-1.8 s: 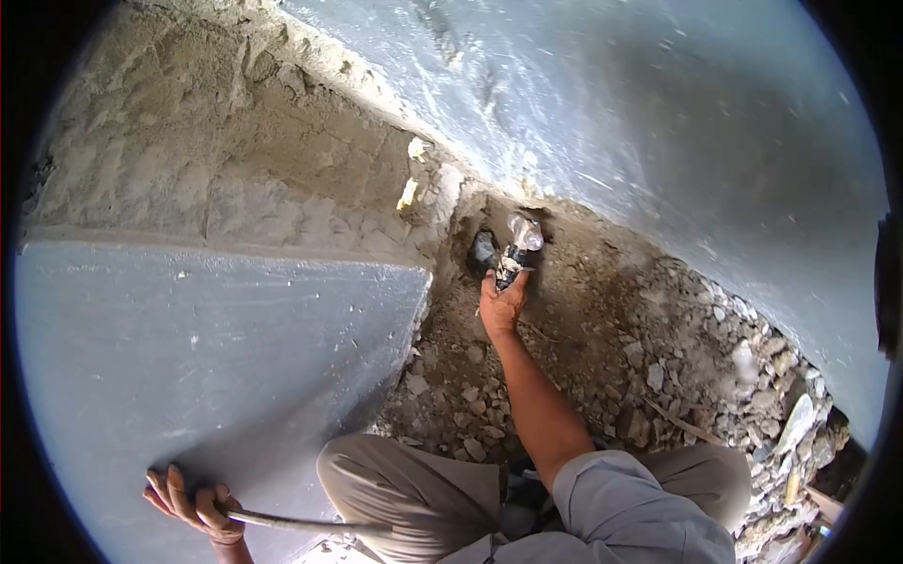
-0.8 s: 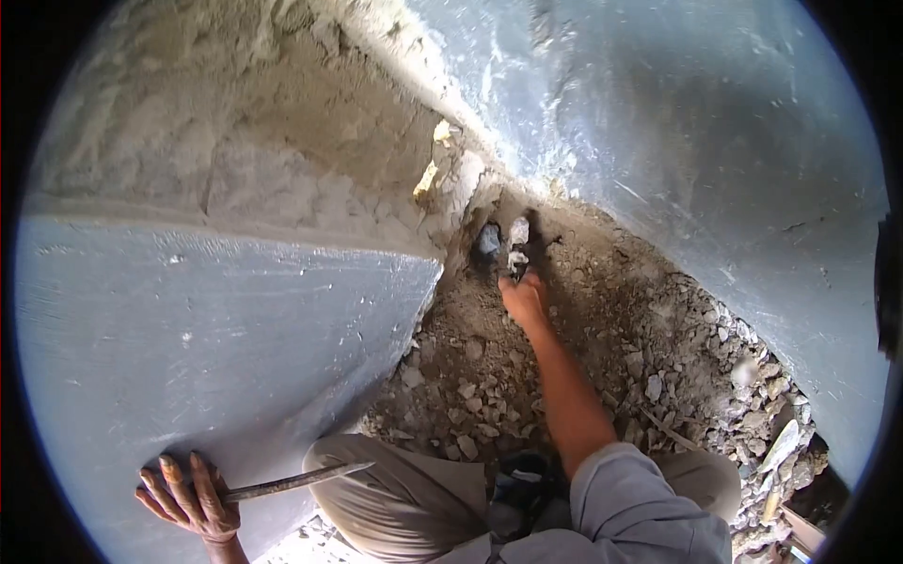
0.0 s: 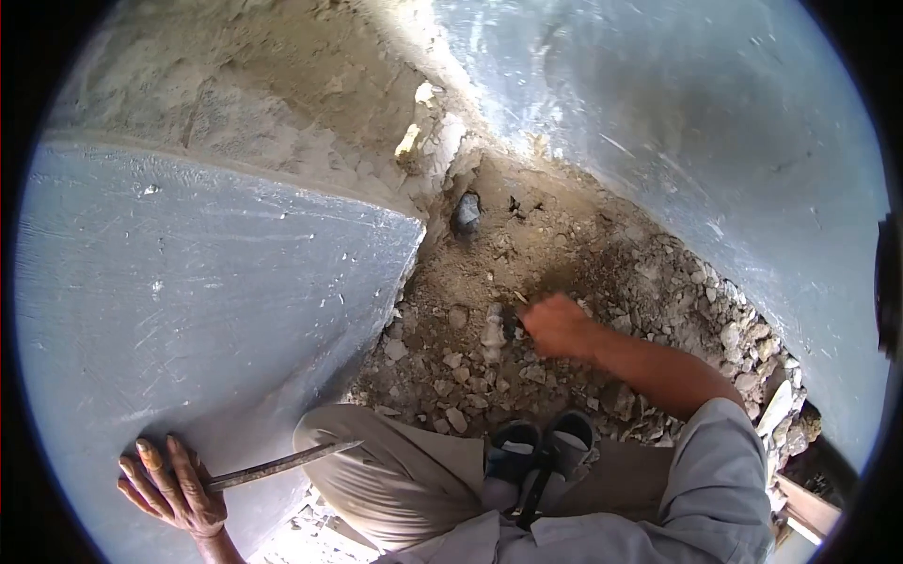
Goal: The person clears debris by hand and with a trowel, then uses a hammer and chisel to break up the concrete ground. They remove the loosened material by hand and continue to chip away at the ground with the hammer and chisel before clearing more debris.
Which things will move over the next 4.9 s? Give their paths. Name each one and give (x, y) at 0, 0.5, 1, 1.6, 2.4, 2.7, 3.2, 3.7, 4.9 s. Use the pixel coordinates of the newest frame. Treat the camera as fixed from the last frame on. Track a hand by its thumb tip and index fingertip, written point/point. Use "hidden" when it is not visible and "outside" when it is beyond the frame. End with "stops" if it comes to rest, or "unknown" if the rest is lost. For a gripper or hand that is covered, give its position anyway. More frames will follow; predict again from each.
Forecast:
ball-peen hammer with wrapped handle: (514, 324) (588, 286) (615, 275) (620, 312) (642, 305) (558, 307) (550, 317) (544, 321) (547, 324)
steel chisel: (282, 464) (496, 411) (497, 282) (489, 272) (493, 249) (491, 253) (488, 254) (488, 255) (479, 263)
left hand: (189, 459)/(161, 435) (428, 431)/(437, 407) (503, 280)/(517, 278) (491, 265)/(501, 256) (499, 237)/(513, 233) (498, 240)/(511, 237) (494, 242)/(508, 239) (490, 242)/(505, 240) (478, 248)/(491, 247)
right hand: (541, 332)/(541, 320) (588, 317)/(597, 296) (589, 293)/(599, 276) (595, 319)/(606, 306) (624, 304)/(627, 302) (545, 317)/(550, 315) (543, 326)/(545, 324) (543, 325)/(548, 320) (531, 330)/(536, 325)

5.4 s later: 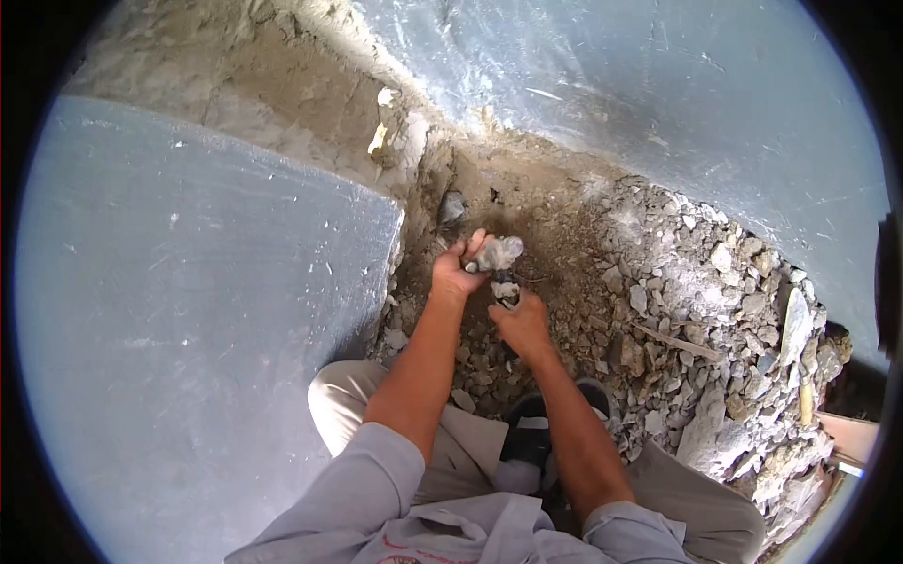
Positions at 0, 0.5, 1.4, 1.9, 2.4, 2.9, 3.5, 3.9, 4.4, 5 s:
ball-peen hammer with wrapped handle: (505, 288) (526, 273) (502, 303) (499, 302) (490, 309) (492, 311) (487, 304) (486, 295) (487, 295) (488, 303)
steel chisel: (467, 264) (468, 263) (447, 262) (443, 260) (441, 273) (453, 271) (463, 272) (446, 253) (445, 250) (453, 253)
left hand: (462, 241)/(471, 234) (475, 258)/(483, 260) (441, 253)/(445, 251) (432, 251)/(440, 247) (436, 263)/(442, 255) (443, 259)/(458, 249) (446, 257)/(463, 247) (442, 241)/(453, 231) (443, 243)/(457, 229) (446, 245)/(466, 230)
right hand: (494, 308)/(501, 304) (516, 294)/(530, 287) (490, 321)/(499, 310) (488, 320)/(498, 309) (478, 325)/(488, 315) (482, 329)/(490, 317) (478, 319)/(486, 303) (490, 304)/(496, 293) (495, 309)/(499, 299) (474, 323)/(488, 310)

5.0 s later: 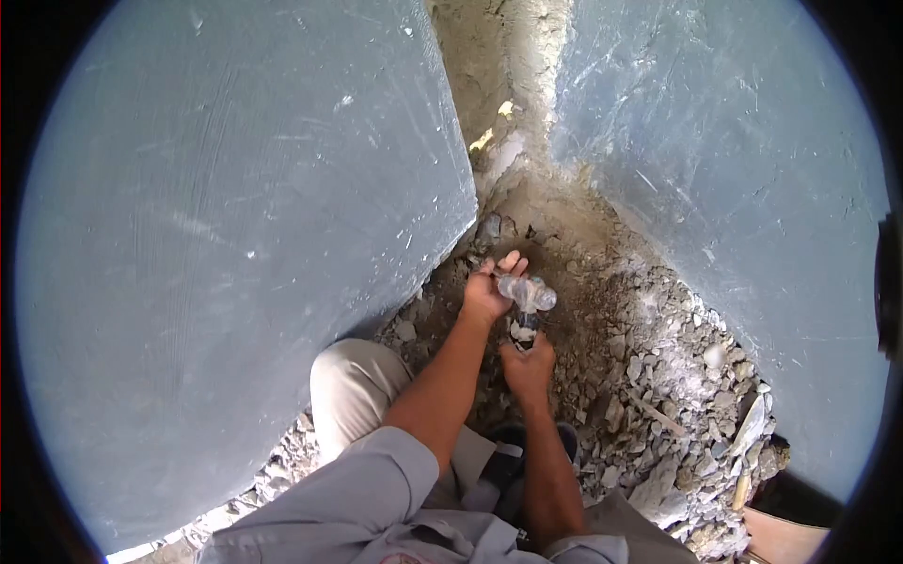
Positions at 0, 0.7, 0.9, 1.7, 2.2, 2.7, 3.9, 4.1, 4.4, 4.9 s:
ball-peen hammer with wrapped handle: (523, 330) (599, 311) (682, 397) (533, 322) (629, 320) (660, 318) (639, 314) (706, 363) (598, 317) (565, 320)
steel chisel: (490, 272) (495, 270) (495, 268) (486, 271) (503, 274) (507, 266) stops
left hand: (487, 262)/(510, 256) (491, 258)/(509, 252) (490, 258)/(507, 251) (501, 265)/(511, 265) (508, 265)/(512, 266) (511, 259)/(526, 256) (511, 249)/(525, 252) stops
right hand: (507, 343)/(520, 336) (568, 322)/(578, 321) (620, 327)/(621, 329) (521, 335)/(531, 334) (613, 319)/(619, 315) (643, 316)/(651, 314) (616, 320)/(625, 317) (651, 321)/(652, 323) (582, 325)/(588, 321) (549, 330)/(556, 322)

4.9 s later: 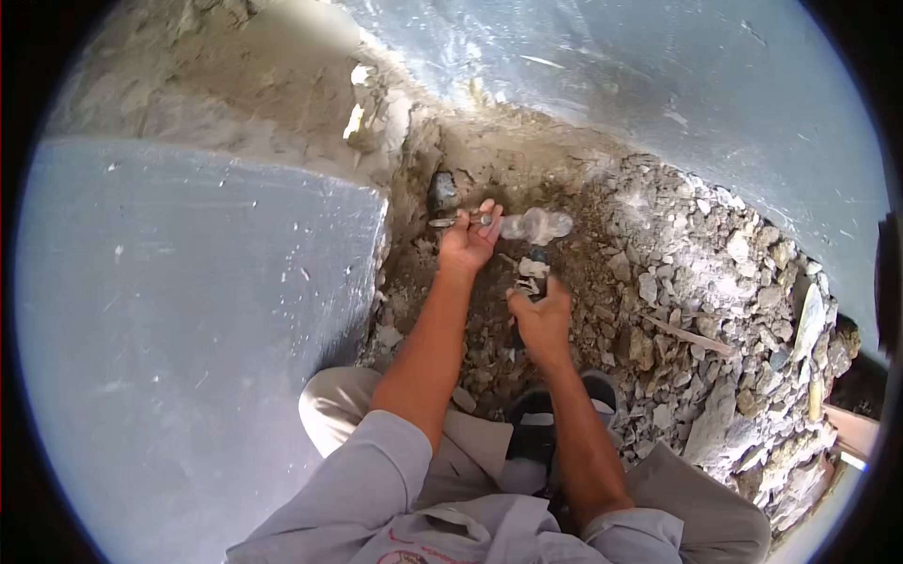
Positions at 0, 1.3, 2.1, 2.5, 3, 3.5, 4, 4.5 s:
ball-peen hammer with wrapped handle: (533, 268) (713, 260) (608, 247) (603, 239) (603, 245) (600, 266) (626, 263) (630, 304)
steel chisel: (461, 220) (460, 222) (445, 238) (484, 228) (489, 227) (484, 234) (480, 232) (473, 223)
left hand: (457, 210)/(477, 205) (456, 213)/(475, 212) (451, 237)/(448, 233) (486, 229)/(490, 228) (487, 224)/(489, 221) (498, 228)/(504, 230) (504, 231)/(511, 231) (486, 214)/(496, 215)
right hand: (516, 288)/(525, 274) (643, 255)/(644, 249) (582, 262)/(595, 254) (575, 259)/(588, 247) (572, 263)/(586, 252) (574, 272)/(587, 258) (601, 265)/(613, 256) (580, 286)/(587, 285)

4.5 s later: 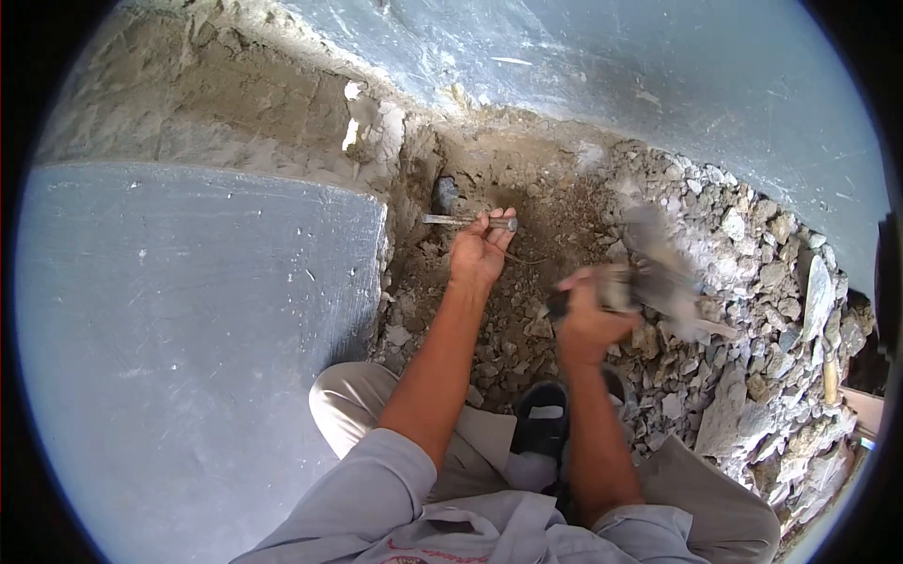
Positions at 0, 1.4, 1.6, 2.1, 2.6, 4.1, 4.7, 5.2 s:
ball-peen hammer with wrapped handle: (621, 288) (683, 295) (541, 291) (595, 295) (637, 298) (730, 263) (726, 284) (608, 242)
left hand: (481, 213)/(491, 212) (488, 223)/(491, 223) (491, 230)/(494, 228) (486, 231)/(492, 229) (486, 225)/(491, 224) (472, 210)/(482, 206) (467, 207)/(479, 204) (471, 213)/(481, 212)
right hand: (568, 273)/(576, 272) (643, 271)/(646, 267) (523, 311)/(528, 304) (558, 290)/(561, 289) (578, 281)/(584, 283) (678, 239)/(672, 240) (662, 246)/(665, 244) (584, 248)/(592, 241)

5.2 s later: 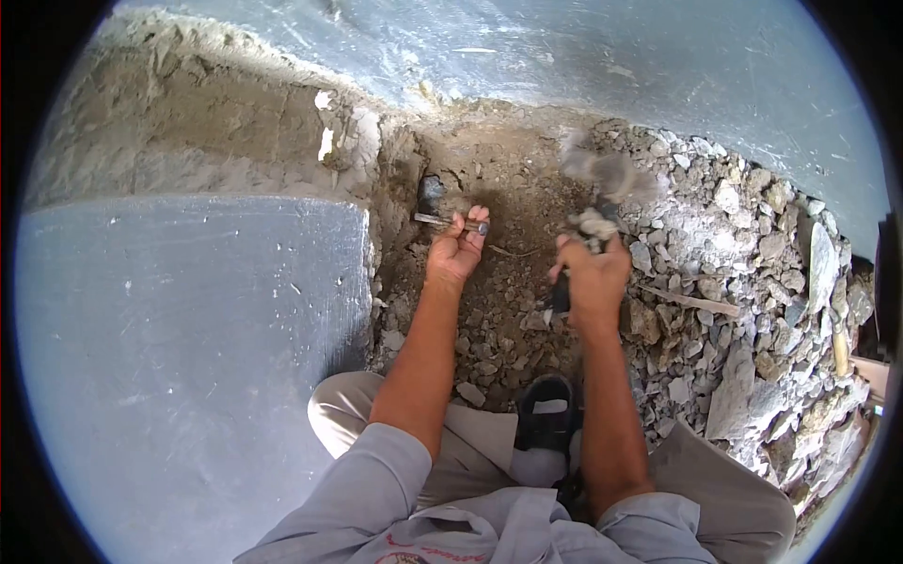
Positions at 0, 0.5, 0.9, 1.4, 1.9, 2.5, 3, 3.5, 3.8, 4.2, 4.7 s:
ball-peen hammer with wrapped handle: (594, 227) (531, 247) (519, 255) (540, 257) (667, 262) (590, 270) (663, 268) (671, 255) (526, 253) (620, 233) (603, 227)
right hand: (569, 236)/(578, 228) (517, 258)/(525, 250) (494, 268)/(501, 267) (516, 263)/(522, 263) (604, 234)/(610, 240) (540, 264)/(548, 265) (608, 245)/(604, 252) (610, 232)/(612, 231) (509, 267)/(516, 259) (592, 235)/(602, 228) (575, 237)/(585, 229)

